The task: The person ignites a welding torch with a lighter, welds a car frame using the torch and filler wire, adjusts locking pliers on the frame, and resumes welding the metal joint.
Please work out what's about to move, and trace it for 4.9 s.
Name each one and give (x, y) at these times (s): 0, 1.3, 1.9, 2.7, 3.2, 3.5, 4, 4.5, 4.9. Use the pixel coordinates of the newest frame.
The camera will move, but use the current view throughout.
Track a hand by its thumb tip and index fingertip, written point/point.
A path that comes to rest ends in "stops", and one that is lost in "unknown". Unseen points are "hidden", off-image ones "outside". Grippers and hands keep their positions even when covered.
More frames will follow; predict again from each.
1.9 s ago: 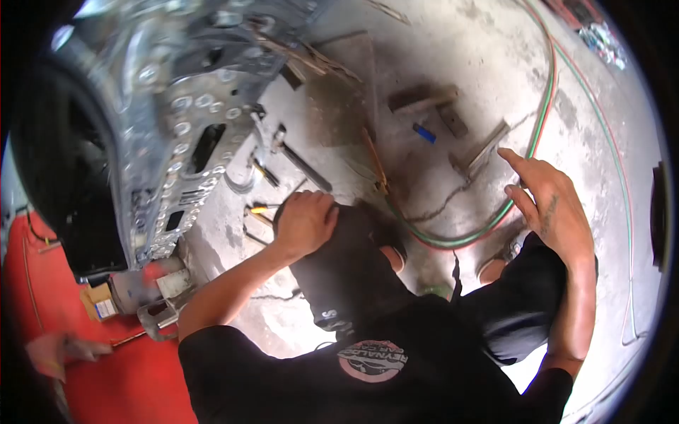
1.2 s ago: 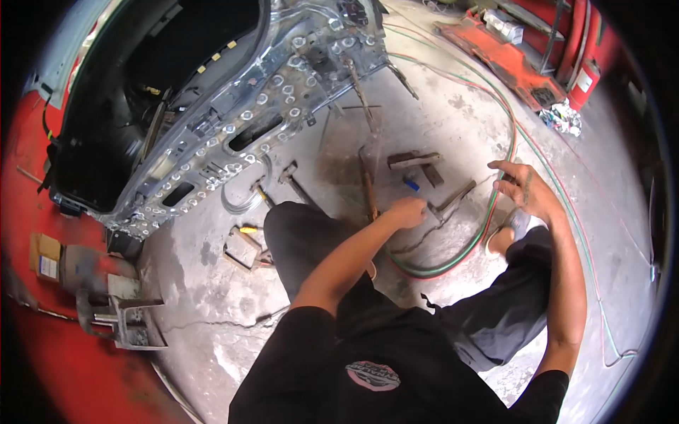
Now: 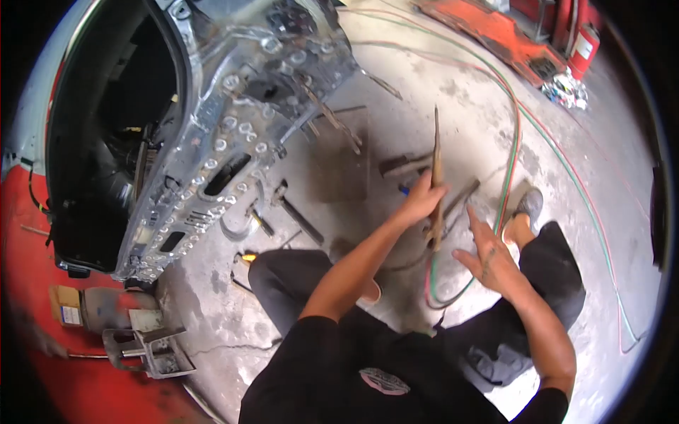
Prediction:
brass welding torch: (437, 182) (521, 146) (466, 187) (447, 210) (447, 208) (436, 210) (422, 215) (423, 218) (432, 207)
blue lighter: (404, 190) hidden (464, 223) (437, 260) (343, 157) (346, 158) (346, 166) (347, 171) (374, 201)
left hand: (450, 186)/(442, 175) (404, 219)/(403, 212) (456, 242)/(462, 227) (448, 264)/(452, 267) (335, 148)/(345, 142) (329, 146)/(348, 142) (332, 149)/(354, 161) (332, 153)/(353, 165) (382, 175)/(386, 187)
right hand: (457, 254)/(472, 206) (518, 209)/(537, 182) (466, 250)/(481, 201) (452, 280)/(465, 232) (484, 297)/(488, 239) (479, 298)/(479, 244) (470, 299)/(469, 246) (470, 302)/(468, 250) (468, 292)/(470, 244)

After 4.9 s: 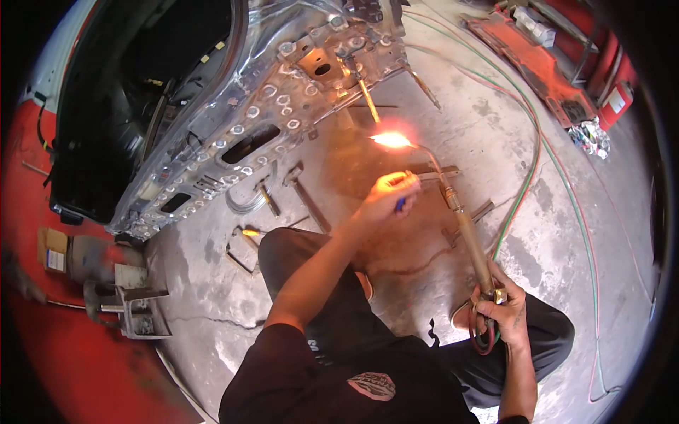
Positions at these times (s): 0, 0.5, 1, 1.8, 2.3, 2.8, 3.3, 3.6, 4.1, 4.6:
brass welding torch: (464, 220) (509, 226) (505, 208) (511, 206) (551, 223) (558, 241) (540, 225) (534, 216) (524, 180) (466, 139)
blue lighter: (401, 201) (420, 243) (428, 246) stops
thin filler wire: hidden (355, 217) (344, 205) (379, 191) (418, 221) (469, 230) (423, 159) (410, 140) (408, 131) (414, 97)
left hand: (416, 178)/(417, 191) (425, 249)/(420, 242) (367, 223)/(352, 219) (371, 230)/(367, 229) (406, 219)/(403, 211) (403, 175)/(443, 168) (439, 163)/(449, 137) (414, 149)/(415, 129) (401, 139)/(409, 137) (381, 134)/(388, 128)
right hand: (477, 308)/(487, 263) (496, 275)/(515, 250) (513, 247)/(505, 248) (519, 239)/(516, 227) (551, 266)/(544, 245) (554, 280)/(555, 252) (538, 268)/(538, 245) (531, 266)/(534, 240) (528, 227)/(527, 197) (465, 185)/(465, 162)

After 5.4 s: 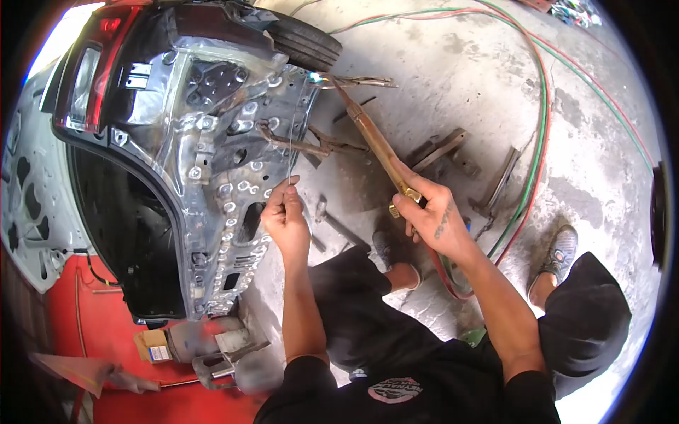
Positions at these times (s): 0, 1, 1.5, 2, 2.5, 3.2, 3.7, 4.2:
thin filler wire: (293, 138) (301, 129) (300, 129) (301, 127) stops
left hand: (291, 186)/(296, 177) (295, 182)/(299, 173) (293, 181)/(297, 172) (294, 180)/(297, 171) (296, 177)/(299, 169) stops

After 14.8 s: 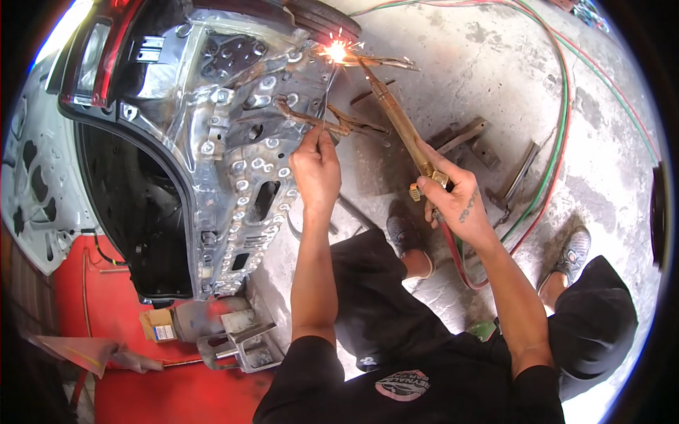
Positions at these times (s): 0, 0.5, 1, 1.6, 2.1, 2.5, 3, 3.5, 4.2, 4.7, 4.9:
left hand: (324, 134)/(325, 128) (323, 135)/(324, 127) (325, 132)/(326, 124) (328, 130)/(330, 124) (330, 126)/(332, 122) stops

